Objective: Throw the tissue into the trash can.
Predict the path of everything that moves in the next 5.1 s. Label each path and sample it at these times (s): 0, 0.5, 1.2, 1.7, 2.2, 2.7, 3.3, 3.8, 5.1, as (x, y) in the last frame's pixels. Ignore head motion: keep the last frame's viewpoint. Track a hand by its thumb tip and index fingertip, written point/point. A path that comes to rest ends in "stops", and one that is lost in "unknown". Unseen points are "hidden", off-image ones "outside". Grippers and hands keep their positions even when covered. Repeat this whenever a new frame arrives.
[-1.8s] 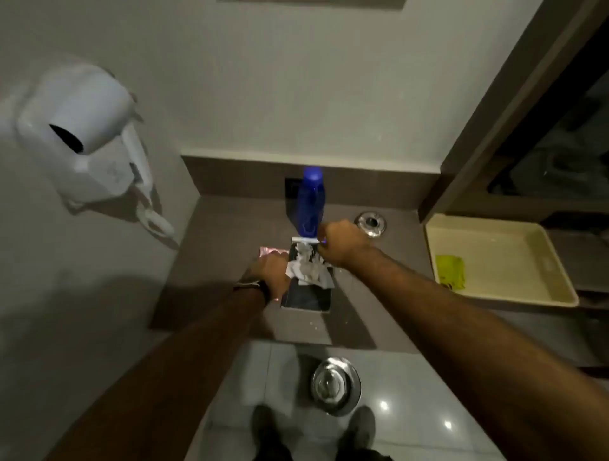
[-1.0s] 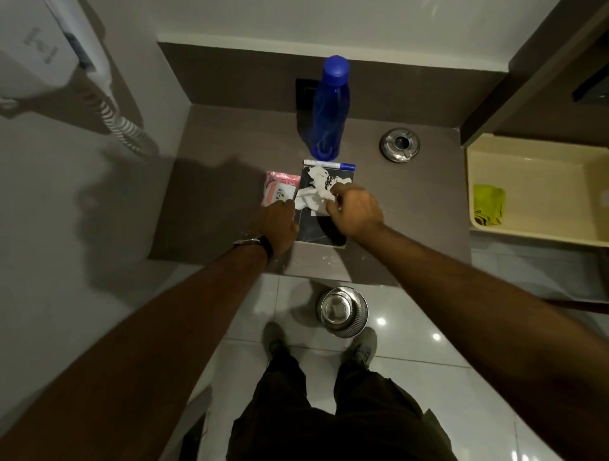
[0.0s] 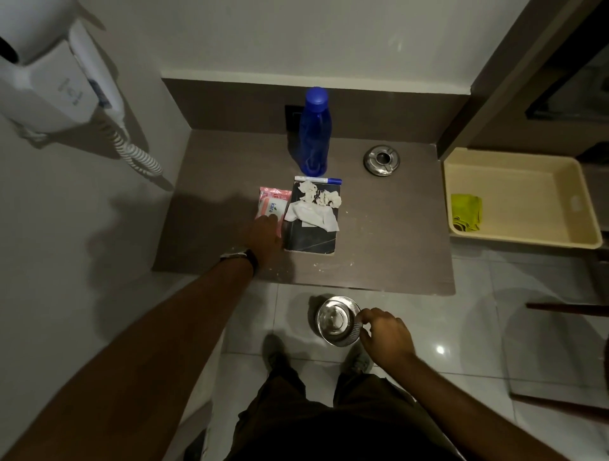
large flat white tissue: (313, 215) (307, 215) (300, 219) (344, 293) (346, 320) hidden hidden hidden hidden
twisted white tissue: (308, 191) (308, 191) (308, 191) (308, 191) (308, 191) (308, 191) (323, 263) hidden hidden
left hand: (279, 228)/(273, 220) (261, 232)/(254, 221) (247, 250)/(239, 244) (256, 252)/(249, 246) (267, 255)/(260, 250) (260, 256)/(252, 251) (263, 257)/(259, 255) (252, 275)/(254, 252) (254, 268)/(260, 237)
right hand: (364, 329)/(357, 319) (326, 237)/(329, 224) (319, 221)/(319, 217) (369, 303)/(364, 298) (365, 335)/(365, 314) (335, 289)/(332, 281) (319, 281)/(314, 265) (361, 324)/(359, 316) (328, 218)/(326, 192)

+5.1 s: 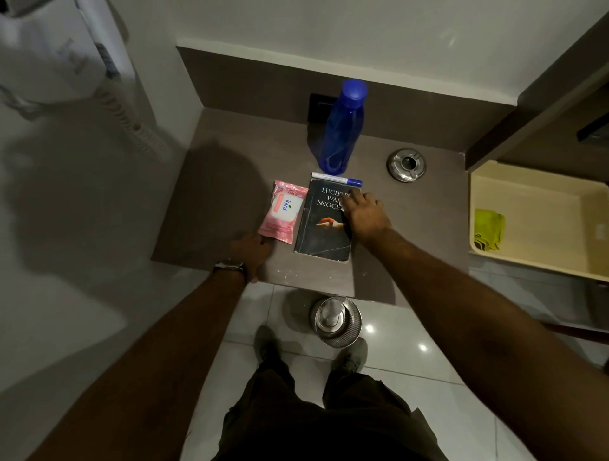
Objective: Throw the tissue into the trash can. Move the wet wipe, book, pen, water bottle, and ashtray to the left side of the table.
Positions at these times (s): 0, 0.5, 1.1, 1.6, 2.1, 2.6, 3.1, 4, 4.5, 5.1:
balled-up white tissue: (346, 202) (366, 312) hidden hidden hidden hidden hidden hidden hidden hidden
pink wet wipe pack: (284, 211) (284, 211) (284, 211) (284, 211) (284, 211) (284, 211) (277, 205) (204, 163) stops
left hand: (261, 269)/(270, 236) (250, 279)/(264, 248) (261, 269)/(262, 252) (253, 279)/(262, 251) (274, 262)/(256, 255) (260, 235)/(257, 237) (254, 234)/(252, 228) (183, 187)/(183, 183) (272, 235)/(271, 231) (294, 231)/(285, 225)
right hand: (346, 224)/(346, 195) (360, 317)/(367, 300) (369, 350)/(373, 350) (429, 400)/(430, 409) (388, 343)/(385, 345) (317, 263)/(312, 259) (282, 232)/(286, 234) (210, 197)/(225, 187) (342, 244)/(351, 240) (331, 250)/(334, 254)

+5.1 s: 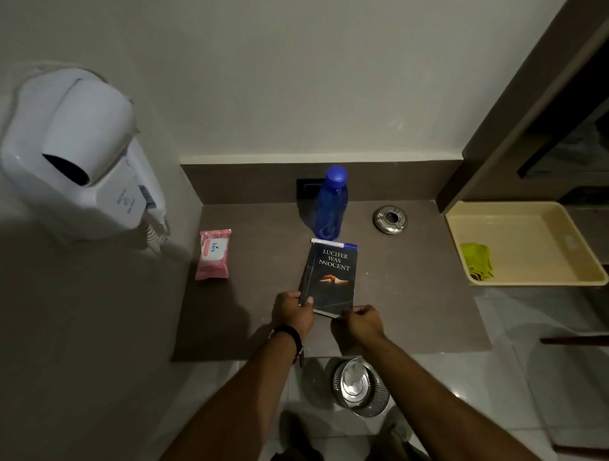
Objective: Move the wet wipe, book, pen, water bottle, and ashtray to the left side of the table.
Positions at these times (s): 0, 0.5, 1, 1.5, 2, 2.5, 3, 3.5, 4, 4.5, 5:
black paperback book: (329, 278) (243, 303) (237, 312) (237, 317) (220, 300) (211, 297) stops
white pen with blue cap: (334, 243) (334, 243) (334, 243) (334, 243) (334, 243) (334, 243) (332, 243) (282, 268) (239, 290) (251, 289) (252, 289)
blue water bottle: (331, 204) (331, 204) (331, 204) (331, 204) (331, 204) (331, 204) (331, 204) (331, 204) (331, 204) (331, 200) (290, 189)
left hand: (310, 300)/(299, 295) (221, 335)/(212, 332) (218, 348)/(209, 345) (224, 358)/(212, 359) (198, 338)/(194, 338) (192, 339)/(196, 334) (241, 298)/(242, 302) (256, 329)/(254, 331) (238, 317)/(238, 309) (235, 339)/(237, 327) (256, 327)/(257, 299)
right hand: (347, 310)/(350, 313) (264, 340)/(266, 329) (257, 347)/(259, 337) (256, 341)/(259, 332) (235, 337)/(240, 325) (237, 326)/(242, 326) (355, 248)/(359, 241) (287, 283)/(295, 282) (246, 298)/(254, 303) (312, 215)/(343, 199) (272, 205)/(296, 188)

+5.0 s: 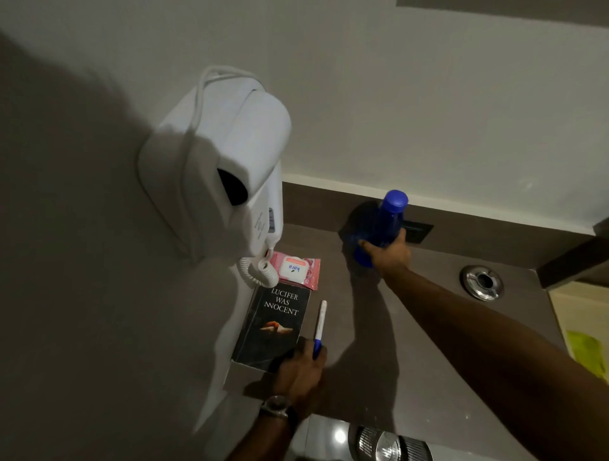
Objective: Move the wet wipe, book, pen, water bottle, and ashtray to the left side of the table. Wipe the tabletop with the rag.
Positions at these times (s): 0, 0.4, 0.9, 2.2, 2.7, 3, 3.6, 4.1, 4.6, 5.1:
white pen with blue cap: (320, 329) (306, 324) stops
blue water bottle: (382, 228) (308, 213) (297, 214) stops
round steel ashtray: (481, 282) (481, 282) (481, 282) (332, 249) stops
yellow-green rag: (587, 353) (587, 353) (587, 353) (587, 353) (587, 353) (587, 353) (580, 347) (562, 329) (456, 333) (346, 366)
left hand: (319, 375)/(325, 342) (317, 369)/(310, 347) (322, 362)/(319, 347) (336, 404)/(332, 376) (346, 387)/(340, 404) unknown
right hand: (363, 243)/(390, 229) (296, 230)/(316, 215) (367, 301)/(374, 289) (358, 263)/(360, 255) (520, 413)/(525, 396) outside (585, 359)/(608, 349) (583, 348)/(588, 334) (465, 356)/(470, 335) (356, 389)/(345, 363)

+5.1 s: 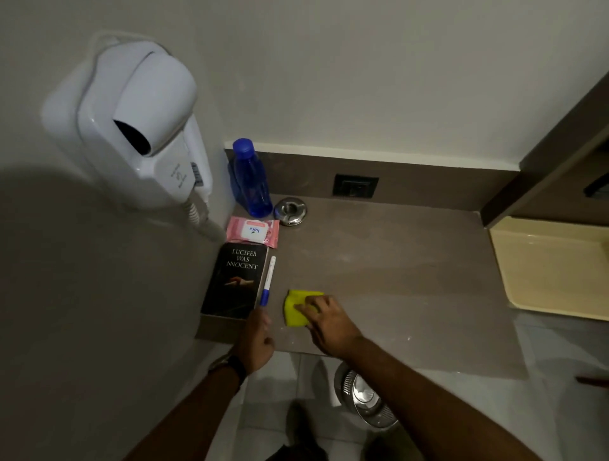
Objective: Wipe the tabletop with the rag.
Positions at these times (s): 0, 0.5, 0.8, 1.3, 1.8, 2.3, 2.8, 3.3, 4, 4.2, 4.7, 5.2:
yellow-green rag: (303, 308) (308, 279) (282, 326) (373, 317) (372, 335) (398, 340) (339, 336) (376, 229) (297, 289) (303, 244) (441, 220) (361, 314)
left hand: (262, 343)/(266, 330) (267, 355)/(273, 326) (258, 357)/(264, 338) (268, 349)/(271, 331) (271, 352)/(274, 333) (274, 352)/(277, 333) (280, 347)/(275, 332) (277, 345)/(276, 332) (277, 314)/(276, 312) (278, 313)/(274, 305) (270, 315)/(270, 308) (269, 314)/(271, 312)
right hand: (308, 322)/(299, 303) (311, 293)/(305, 274) (298, 337)/(281, 324) (386, 335)/(374, 316) (372, 365)/(373, 334) (411, 363)/(401, 338) (353, 362)/(342, 339) (375, 244)/(381, 229) (314, 294)/(298, 285) (316, 253)/(303, 238) (446, 234)/(448, 217) (383, 349)/(364, 330)

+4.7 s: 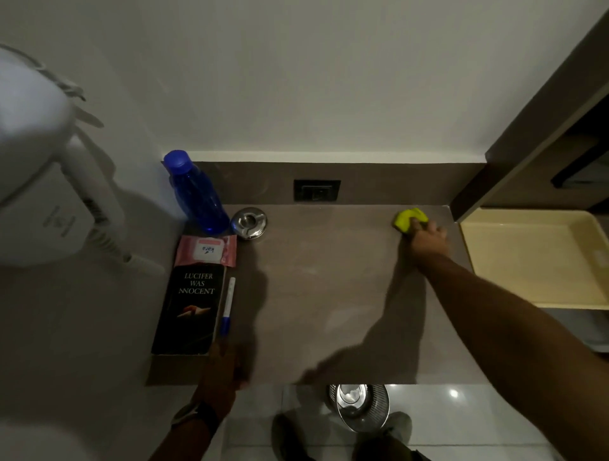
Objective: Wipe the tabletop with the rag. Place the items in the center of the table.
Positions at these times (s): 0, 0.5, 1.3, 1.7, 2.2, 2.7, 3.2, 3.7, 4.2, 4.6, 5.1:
yellow-green rag: (410, 221) (332, 333) (421, 321) (385, 366) (413, 363) (506, 305) (508, 275) (502, 277) stops
left hand: (233, 347)/(233, 338) (232, 345)/(234, 342) (235, 354)/(238, 354) (239, 360)/(250, 368) (428, 342)/(423, 354) (503, 305)/(522, 294) (523, 272)/(520, 263) (490, 273)/(499, 269) (345, 285)/(343, 276) (258, 341)/(259, 338) (224, 327)/(218, 324)
right hand: (415, 237)/(417, 218) (357, 373)/(336, 353) (427, 348)/(428, 318) (407, 375)/(400, 377) (426, 354)/(411, 350) (532, 306)/(530, 294) (523, 268)/(524, 264) (550, 262)/(545, 261) (419, 274)/(416, 271) (376, 319)/(376, 317) (357, 342)/(357, 338)

